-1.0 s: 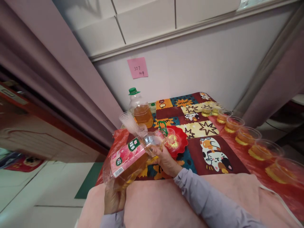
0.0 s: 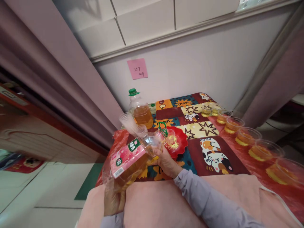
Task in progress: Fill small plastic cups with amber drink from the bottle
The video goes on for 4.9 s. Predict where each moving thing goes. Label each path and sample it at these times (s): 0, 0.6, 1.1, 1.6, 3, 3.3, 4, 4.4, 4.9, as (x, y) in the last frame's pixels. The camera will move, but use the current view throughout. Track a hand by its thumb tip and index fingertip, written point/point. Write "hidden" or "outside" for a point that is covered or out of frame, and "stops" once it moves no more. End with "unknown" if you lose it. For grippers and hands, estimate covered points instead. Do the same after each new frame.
right hand: (152, 149)/(152, 141) (152, 150)/(151, 140) (152, 150)/(151, 141) (152, 150)/(151, 141) (152, 149)/(151, 141) (152, 149)/(152, 141) (151, 151)/(153, 138) (144, 163)/(153, 137) (143, 168)/(148, 141)

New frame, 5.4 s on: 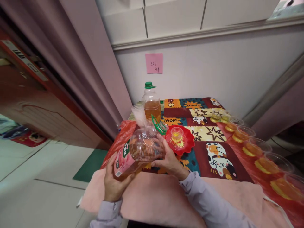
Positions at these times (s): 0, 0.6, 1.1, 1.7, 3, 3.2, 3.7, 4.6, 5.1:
small clear plastic cup: (177, 136) (177, 134) (175, 131) (197, 119) (220, 119) (220, 120) (219, 123) stops
small clear plastic cup: hidden hidden hidden hidden hidden hidden hidden (153, 119) (177, 134)
right hand: (149, 164)/(156, 134) (178, 136)/(180, 127) (172, 137)/(177, 128) (195, 119)/(201, 115) (215, 119)/(224, 118) (205, 112)/(209, 109) unknown

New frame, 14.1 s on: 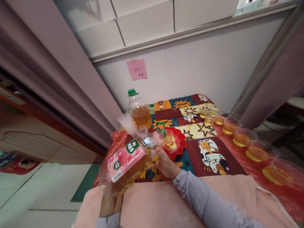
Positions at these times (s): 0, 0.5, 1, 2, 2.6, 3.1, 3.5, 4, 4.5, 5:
small clear plastic cup: (169, 138) (169, 138) (169, 138) (169, 138) (168, 140) (168, 135) (170, 131) (211, 121) (211, 118) (212, 121)
right hand: (156, 148)/(148, 140) (156, 147)/(148, 141) (157, 148)/(149, 140) (148, 167)/(150, 142) (161, 151)/(162, 136) (167, 143)/(163, 132) (169, 137)/(166, 127) (212, 127)/(213, 119) (214, 127)/(217, 122) (213, 126)/(218, 124)

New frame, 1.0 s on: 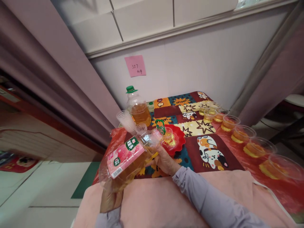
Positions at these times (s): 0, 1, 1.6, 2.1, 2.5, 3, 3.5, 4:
small clear plastic cup: (168, 134) (168, 134) (167, 137) (167, 132) (169, 128) (209, 118) (210, 115) (211, 118)
right hand: (156, 145)/(148, 137) (147, 164)/(149, 139) (160, 147)/(161, 133) (166, 140)/(162, 129) (168, 134)/(165, 124) (211, 124)/(211, 116) (213, 124)/(215, 118) (211, 123)/(216, 121)

